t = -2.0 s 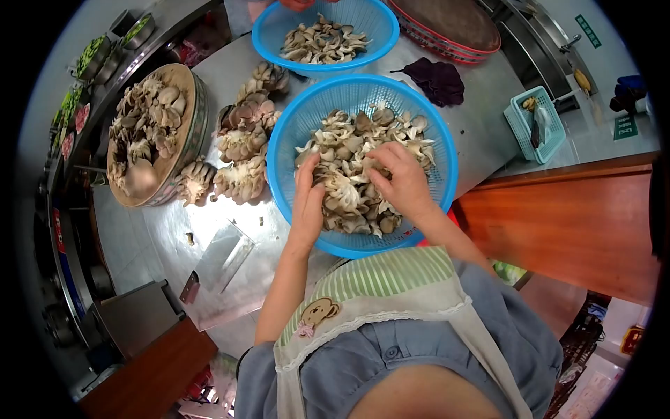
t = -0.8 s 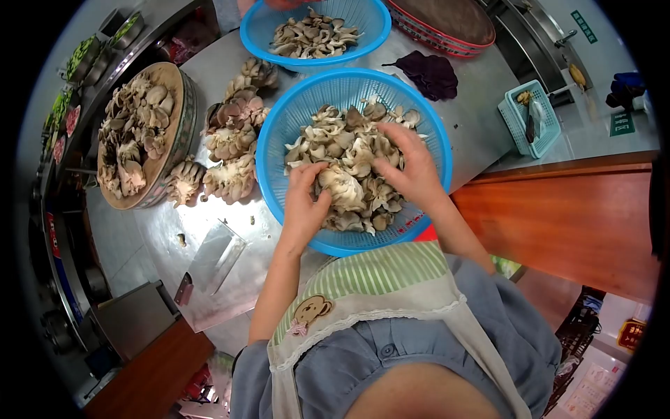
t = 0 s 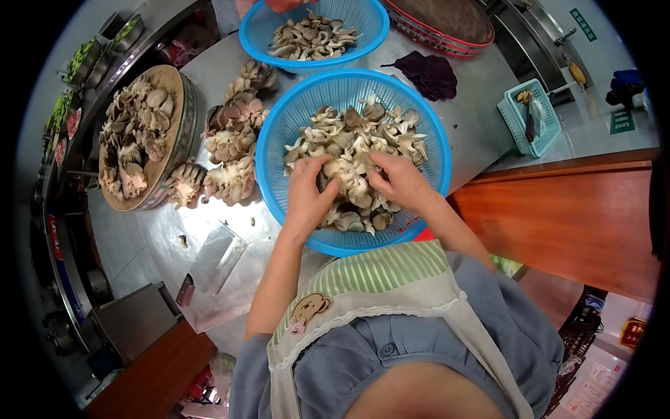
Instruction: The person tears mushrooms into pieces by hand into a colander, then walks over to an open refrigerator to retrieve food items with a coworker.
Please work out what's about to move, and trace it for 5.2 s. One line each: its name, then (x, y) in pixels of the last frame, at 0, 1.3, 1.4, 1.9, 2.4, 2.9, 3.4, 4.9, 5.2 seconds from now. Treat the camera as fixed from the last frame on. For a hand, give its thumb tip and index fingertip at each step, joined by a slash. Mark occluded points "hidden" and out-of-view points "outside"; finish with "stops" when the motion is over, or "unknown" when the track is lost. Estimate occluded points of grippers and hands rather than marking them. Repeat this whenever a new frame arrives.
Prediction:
oyster mushroom cluster: (345, 180) (333, 188) (326, 187) (334, 186) (334, 185) (339, 183) (343, 181) (355, 181) (358, 186)
left hand: (337, 181)/(329, 158) (308, 183)/(300, 162) (318, 190)/(311, 168) (324, 198)/(314, 168) (324, 192)/(319, 165) (323, 189)/(316, 164) (336, 178)/(327, 157) (346, 170)/(350, 153) (369, 180)/(366, 170)
right hand: (370, 180)/(366, 164) (352, 180)/(352, 167) (339, 184)/(342, 171) (353, 187)/(354, 181) (349, 189)/(349, 177) (385, 155)/(392, 132) (353, 186)/(360, 169) (393, 174)/(381, 150) (379, 183)/(374, 148)

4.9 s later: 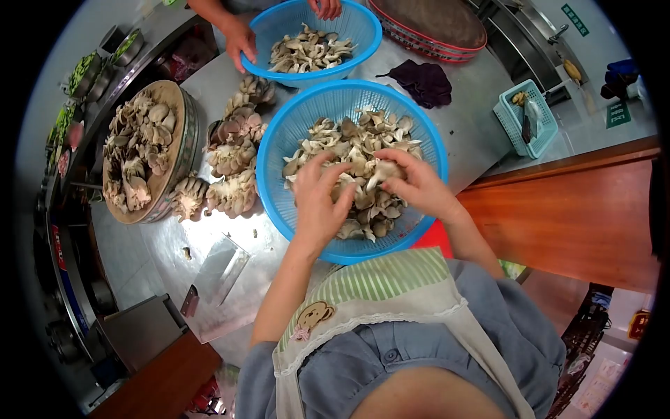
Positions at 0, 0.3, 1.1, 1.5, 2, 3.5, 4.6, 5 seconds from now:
oyster mushroom cluster: (351, 191) (354, 196) (338, 188) (343, 189) (340, 183) (349, 179) (319, 192) (333, 188)
left hand: (341, 180)/(345, 164) (365, 190)/(361, 180) (317, 175)/(307, 148) (331, 199)/(335, 170) (337, 194)/(329, 168) (349, 184)/(347, 168) (302, 193)/(301, 177) (321, 187)/(317, 165)
right hand: (388, 182)/(375, 160) (374, 192)/(368, 158) (379, 189)/(382, 160) (376, 181)/(370, 170) (355, 197)/(350, 169) (363, 173)/(361, 159) (325, 207)/(327, 181) (349, 200)/(340, 170)

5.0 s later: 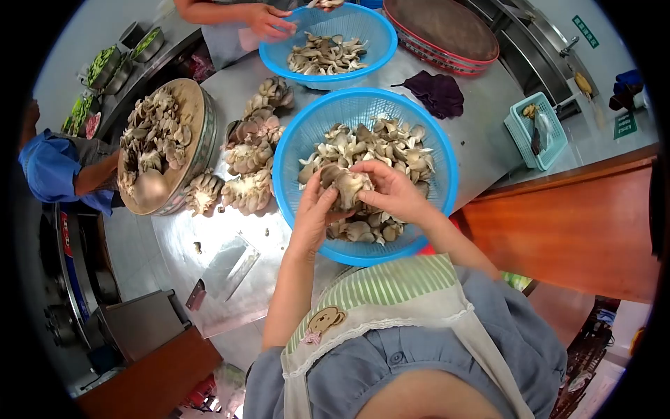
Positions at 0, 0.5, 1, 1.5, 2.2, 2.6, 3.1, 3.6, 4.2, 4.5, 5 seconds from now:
oyster mushroom cluster: (347, 189) (350, 193) (360, 206) (369, 203) (351, 194) (355, 199) (361, 203) (360, 198) (364, 206) (341, 201) (351, 209)
left hand: (335, 186)/(332, 166) (352, 194)/(342, 179) (351, 217)/(351, 190) (365, 220)/(367, 190) (345, 189)/(333, 161) (355, 200)/(332, 161) (353, 203)/(352, 174) (356, 206)/(348, 162) (357, 193)/(359, 185) (333, 186)/(340, 180) (351, 192)/(351, 184)
right hand: (361, 200)/(354, 171) (360, 205)/(357, 176) (401, 166)/(397, 154) (381, 197)/(375, 178) (378, 202)/(381, 174) (371, 204)/(371, 188) (377, 191)/(371, 188) (365, 194)/(359, 176) (375, 186)/(371, 177) (397, 165)/(394, 159) (388, 174)/(384, 166)

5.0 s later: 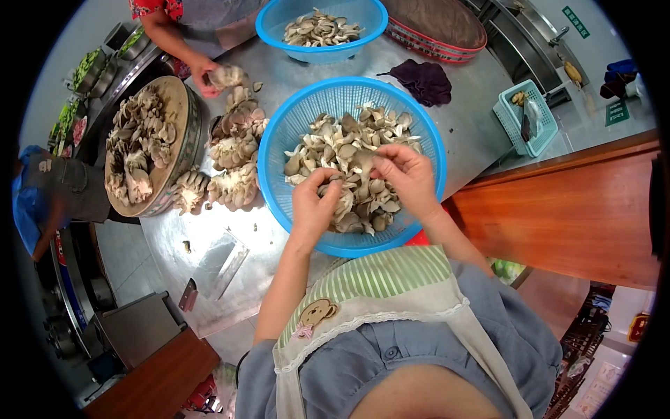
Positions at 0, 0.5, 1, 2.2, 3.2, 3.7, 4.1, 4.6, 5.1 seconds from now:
oyster mushroom cluster: (338, 199) (346, 188) (345, 187) (340, 187) (343, 186) (336, 182) (347, 176) (343, 180) (320, 178)
left hand: (338, 181)/(337, 173) (326, 170)/(323, 152) (341, 182)/(340, 167) (341, 186)/(338, 166) (322, 170)/(322, 162) (341, 189)/(335, 168) (361, 192)/(343, 159) (351, 189)/(343, 164) (334, 189)/(322, 164)
right hand: (375, 162)/(371, 154) (347, 208)/(347, 166) (352, 195)/(345, 166) (358, 178)/(351, 169) (361, 179)/(352, 166) (363, 177)/(354, 166) (350, 178)/(349, 163) (355, 182)/(347, 167) (383, 155)/(378, 136)

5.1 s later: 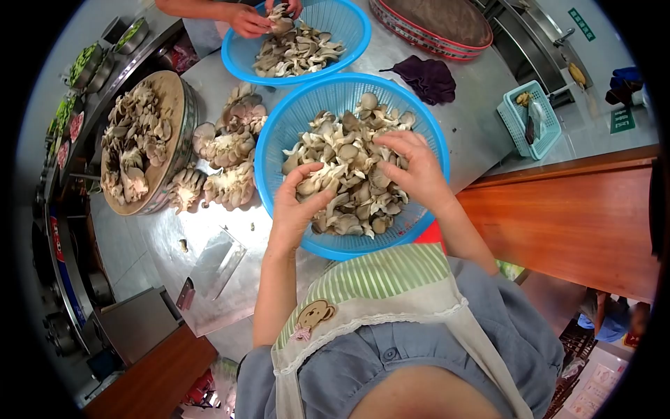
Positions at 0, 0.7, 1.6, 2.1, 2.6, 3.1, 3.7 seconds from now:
oyster mushroom cluster: (319, 182) (336, 183) (343, 192) hidden hidden hidden hidden
left hand: (334, 194)/(322, 167) (338, 193)/(334, 171) (346, 195)/(344, 189) (323, 208)/(319, 178) (317, 207)/(312, 187) (325, 189)/(324, 177) (321, 184)/(320, 177)
right hand: (386, 159)/(382, 139) (356, 183)/(355, 175) (361, 175)/(357, 172) (388, 155)/(397, 130) (365, 150)/(366, 124) (341, 187)/(338, 170) (355, 160)/(351, 159)

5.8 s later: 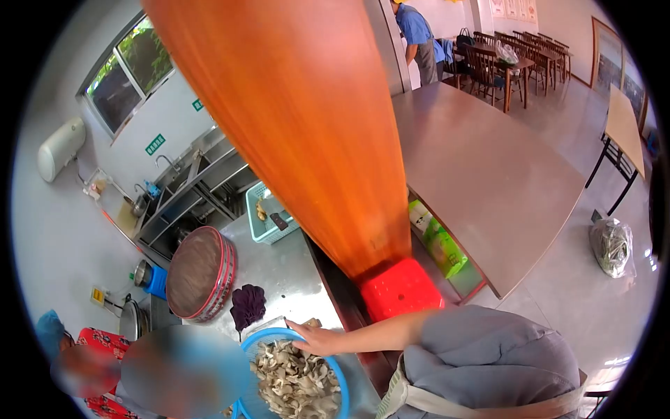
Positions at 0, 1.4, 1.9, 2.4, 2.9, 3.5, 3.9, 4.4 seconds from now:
left hand: (256, 414)/outside (343, 380)/(323, 384) (372, 390)/(357, 392) (381, 401)/(369, 403) (390, 415)/(374, 418) (392, 417)/outside (534, 319)/(530, 305) (599, 229)/(597, 220)
right hand: (301, 344)/(294, 320) (481, 255)/(480, 236) (481, 255)/(481, 236) (491, 110)/(485, 89) (495, 218)/(496, 203) (515, 260)/(520, 236) (550, 276)/(544, 267) (611, 213)/(610, 218)

